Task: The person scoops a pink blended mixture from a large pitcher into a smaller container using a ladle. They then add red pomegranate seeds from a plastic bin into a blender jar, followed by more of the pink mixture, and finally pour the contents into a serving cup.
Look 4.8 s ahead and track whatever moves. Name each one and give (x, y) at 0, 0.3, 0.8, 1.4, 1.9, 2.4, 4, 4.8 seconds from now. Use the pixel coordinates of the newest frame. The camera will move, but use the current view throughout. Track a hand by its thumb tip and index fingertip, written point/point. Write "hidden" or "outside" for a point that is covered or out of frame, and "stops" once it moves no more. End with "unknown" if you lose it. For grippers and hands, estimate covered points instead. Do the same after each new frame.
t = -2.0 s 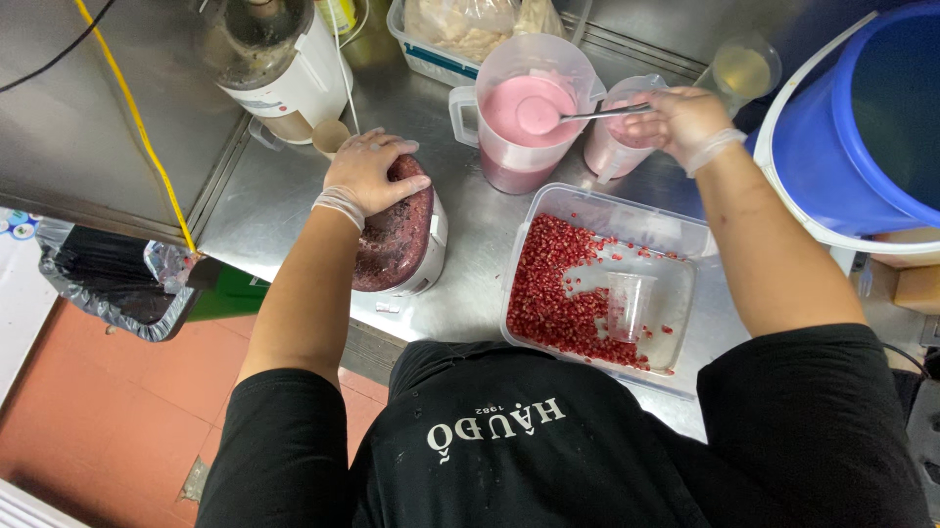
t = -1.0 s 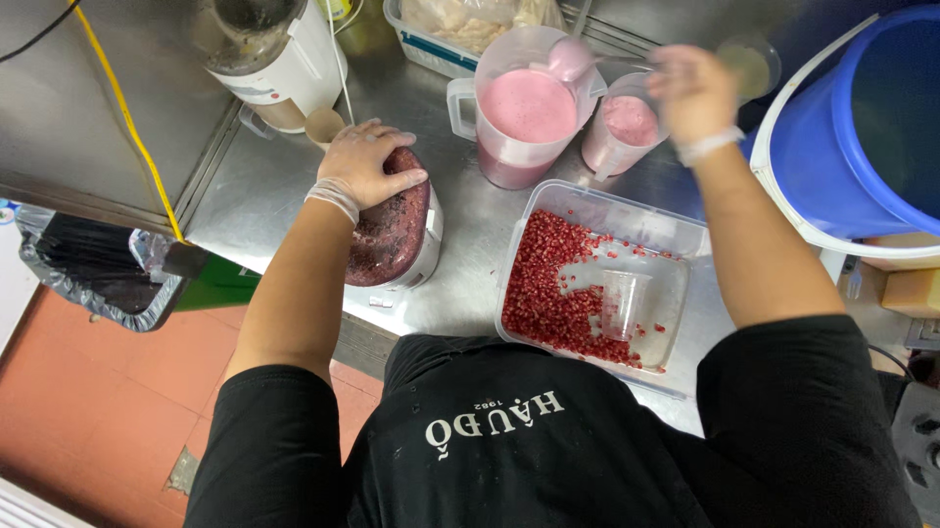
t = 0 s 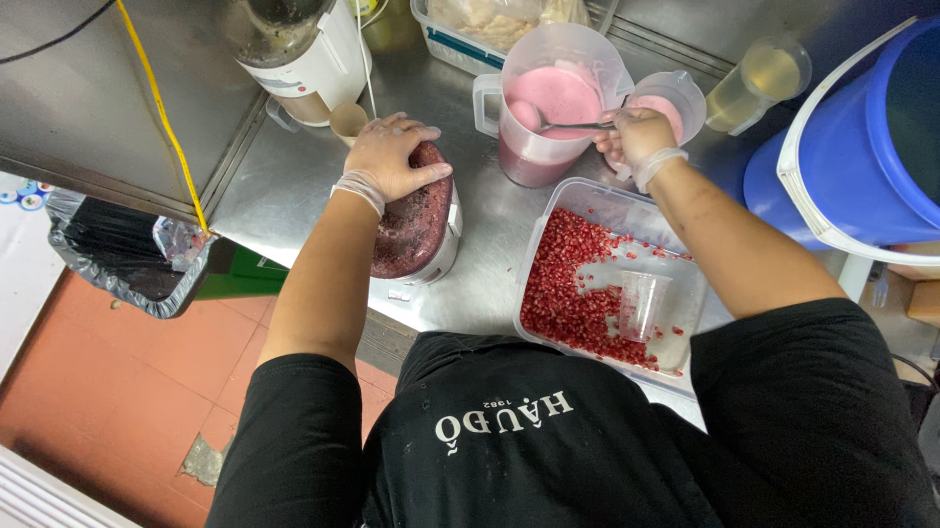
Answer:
metal ladle: (564, 125) (567, 96) (697, 97) (654, 74) (598, 78) (560, 99) hidden hidden
small clear juice jug: (402, 292) (402, 292) (402, 292) (402, 292) (402, 292) (402, 292) hidden (450, 264)
left hand: (447, 173)/(434, 134) (447, 173)/(434, 134) (450, 173)/(438, 133) (449, 176)/(436, 135) (449, 174)/(437, 134) (449, 174)/(436, 135) (461, 141)/(458, 95) (491, 143)/(485, 111)
right hand: (617, 113)/(604, 119) (633, 94)/(623, 98) (739, 117)/(729, 115) (736, 64)/(716, 73) (647, 51)/(630, 60) (603, 73)/(591, 82) (500, 281)/(503, 271) (434, 255)/(423, 264)

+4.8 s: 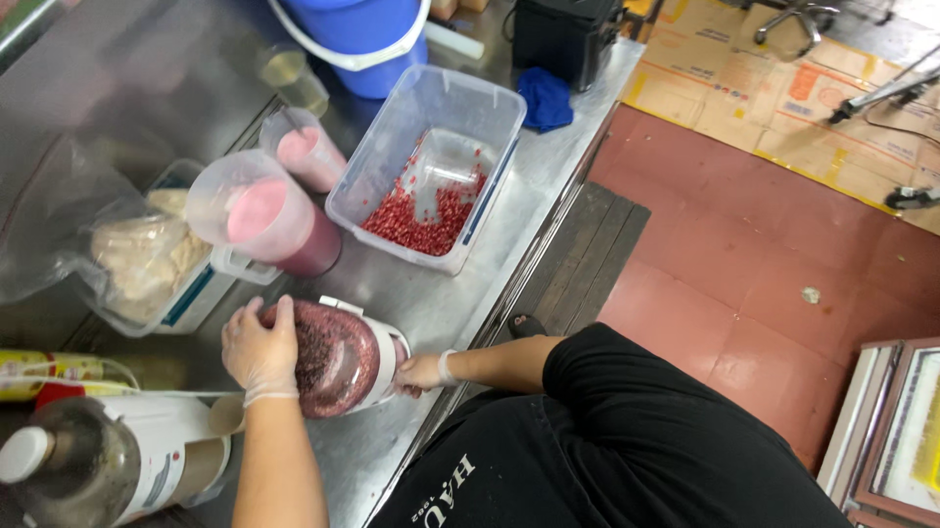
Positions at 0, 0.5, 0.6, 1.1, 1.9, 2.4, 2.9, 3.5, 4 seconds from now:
small clear juice jug: (399, 367) (383, 368) (387, 363) (364, 287) (211, 182) (265, 195) (374, 369) stops
left hand: (285, 303)/(256, 303) (267, 298)/(238, 301) (265, 295)/(235, 298) (254, 291)/(223, 296) (171, 426)/(153, 401) (296, 418)/(319, 404) (297, 393)/(322, 396) (307, 388)/(327, 390) (277, 404)/(290, 399)
right hand: (389, 382)/(396, 395) (407, 381)/(404, 390) (418, 373)/(419, 382) (418, 282)/(417, 292) (244, 140)/(246, 134) (296, 170)/(301, 177) (417, 357)/(413, 359) (332, 306)/(318, 274) (331, 313)/(306, 265)

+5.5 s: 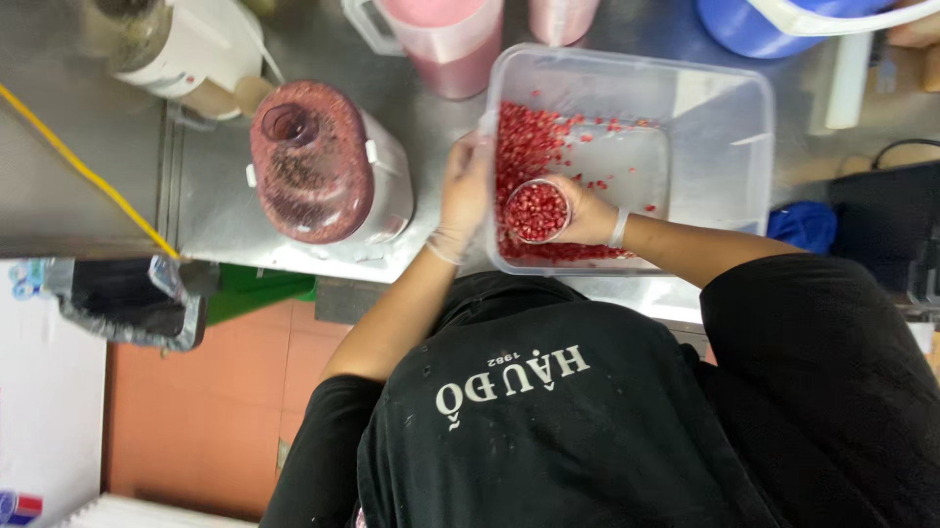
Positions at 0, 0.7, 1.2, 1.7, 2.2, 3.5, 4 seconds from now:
clear plastic cup: (539, 211) (667, 196) (669, 198) (641, 131) (290, 132) (277, 125) (273, 118)
left hand: (485, 146)/(490, 140) (638, 221)/(623, 107) (594, 229)/(618, 143) (414, 211)/(384, 81) (379, 175)/(300, 49) (386, 149)/(329, 70) (391, 150)/(308, 52)
right hand: (538, 243)/(532, 185) (588, 217)/(664, 122) (586, 204)/(641, 144) (591, 148)/(663, 77) (378, 157)/(332, 62) (377, 141)/(311, 59) (374, 142)/(300, 72)

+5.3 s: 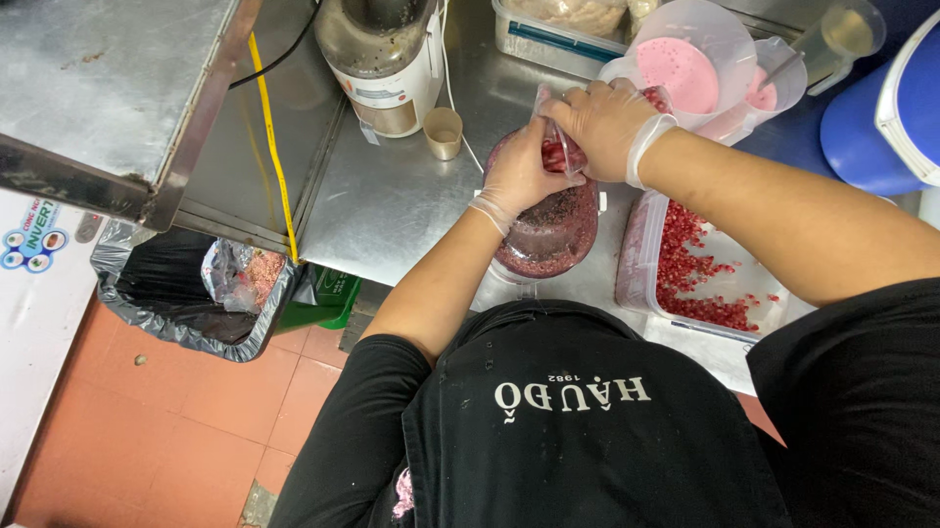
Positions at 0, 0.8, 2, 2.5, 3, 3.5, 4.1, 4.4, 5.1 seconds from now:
clear plastic cup: (580, 132) (582, 131) (587, 125) (708, 168) (757, 233) (684, 199) (671, 248) (726, 227) (682, 170)
clear plastic bin of pomegranate seeds: (749, 249) (749, 249) (749, 249) (749, 249) (783, 244) (783, 218) (763, 214) (753, 219) (757, 248)
left hand: (582, 184)/(543, 93) (580, 184)/(549, 100) (580, 179)/(551, 89) (535, 121)/(534, 82) (667, 241)/(647, 202) (679, 232)/(680, 181) (666, 206)/(663, 174) (642, 215)/(638, 185) (606, 200)/(590, 96)
right hand: (587, 171)/(546, 108) (586, 166)/(550, 95) (590, 171)/(551, 82) (697, 194)/(716, 133) (740, 249)/(768, 214) (664, 229)/(655, 199) (670, 275)/(665, 225) (706, 258)/(728, 204) (666, 204)/(698, 124)

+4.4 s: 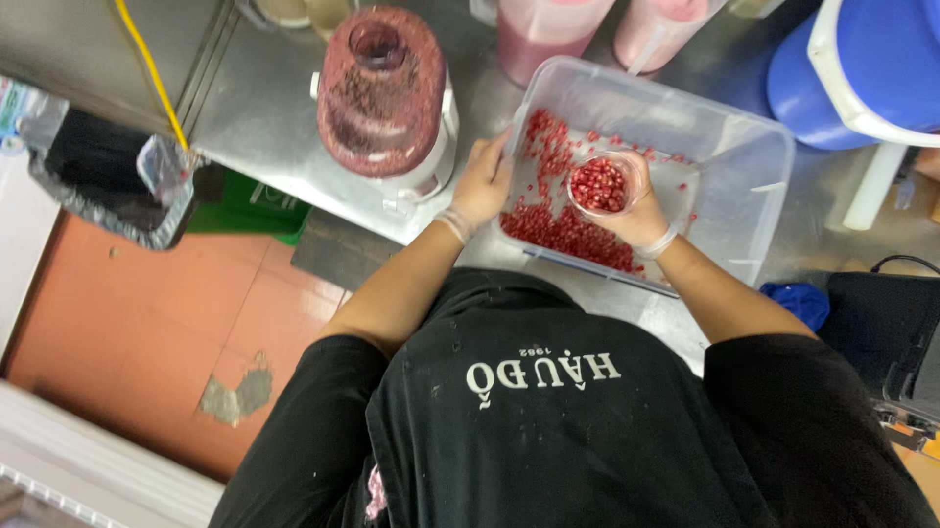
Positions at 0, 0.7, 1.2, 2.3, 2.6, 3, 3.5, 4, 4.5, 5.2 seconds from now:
clear plastic cup: (602, 186) (511, 112) (409, 53) (413, 35) (416, 37) (414, 37) (416, 40) (404, 37) (397, 33) (429, 49)
clear plastic bin of pomegranate seeds: (643, 179) (653, 211) stops
left hand: (511, 164)/(511, 129) (431, 142)/(394, 8) (421, 120)/outside (424, 114)/outside (425, 114)/outside (424, 114)/outside (427, 113)/outside (426, 116)/outside (423, 115)/outside (379, 114)/(388, 58)
right hand: (579, 219)/(606, 159) (500, 152)/(521, 55) (418, 96)/outside (427, 91)/outside (423, 88)/outside (422, 96)/(376, 3) (427, 101)/(373, 1) (422, 104)/(362, 7) (412, 99)/outside (428, 108)/outside

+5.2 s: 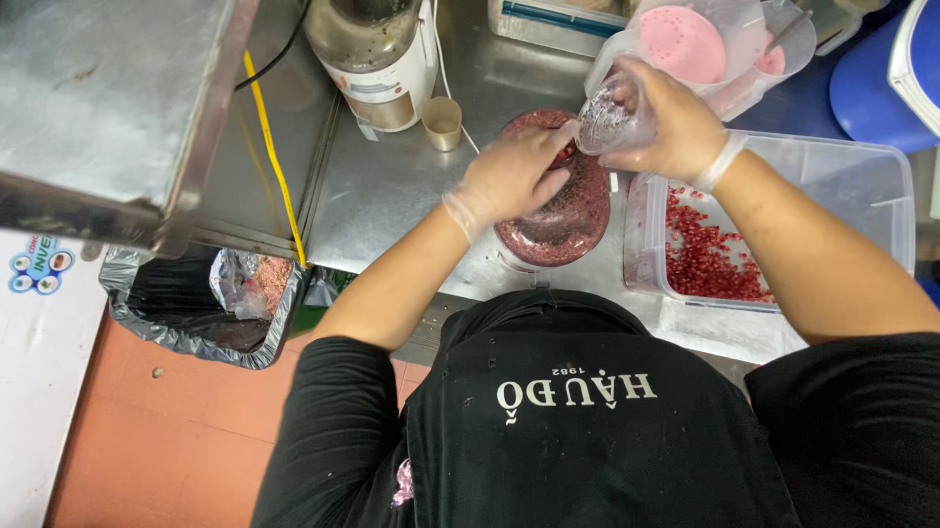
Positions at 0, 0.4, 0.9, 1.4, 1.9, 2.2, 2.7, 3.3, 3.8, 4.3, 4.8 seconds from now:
clear plastic cup: (615, 116) (672, 115) (740, 172) (771, 230) (802, 229) (779, 215) (806, 206) (746, 233) (805, 271) (779, 252) (749, 230)
clear plastic bin of pomegranate seeds: (767, 224) (767, 224) (767, 224) (767, 224) (767, 224) (792, 222) (827, 245) (837, 267) (838, 235) (841, 221) (793, 200)
left hand: (559, 175)/(567, 128) (576, 191)/(542, 176) (564, 119)/(576, 110) (599, 188)/(547, 164) (696, 209)/(655, 184) (696, 211)/(671, 192) (721, 246)/(714, 213) (725, 246)/(728, 212) (726, 227)/(726, 192) (773, 214)/(750, 191) (685, 192)/(664, 187)
right hand: (609, 165)/(622, 57) (648, 165)/(697, 57) (709, 204)/(773, 124) (742, 249)/(805, 189) (787, 257)/(805, 196) (772, 245)/(783, 191) (782, 241)/(806, 191) (742, 263)/(734, 212) (802, 298)/(795, 260) (682, 268)/(677, 236) (733, 260)/(759, 205)

